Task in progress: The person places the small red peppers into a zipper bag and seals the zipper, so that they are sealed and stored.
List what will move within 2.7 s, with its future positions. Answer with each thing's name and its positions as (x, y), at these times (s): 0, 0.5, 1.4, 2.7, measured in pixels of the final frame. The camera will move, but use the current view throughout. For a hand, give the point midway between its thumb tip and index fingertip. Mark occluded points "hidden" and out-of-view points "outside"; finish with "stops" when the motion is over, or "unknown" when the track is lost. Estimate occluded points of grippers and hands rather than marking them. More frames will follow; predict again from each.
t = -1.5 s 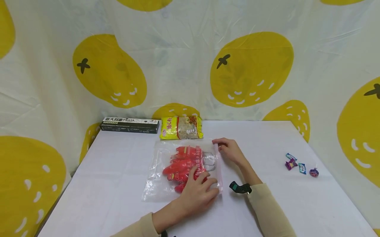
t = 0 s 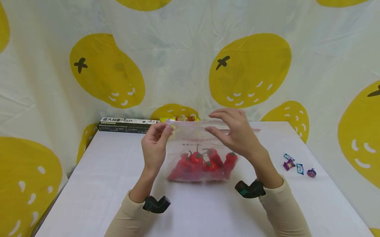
clear zipper bag of red peppers: (204, 151) (205, 155) (191, 153) (198, 173)
left hand: (173, 126) (172, 127) (153, 124) (164, 196)
right hand: (213, 125) (176, 128) (232, 129) (245, 193)

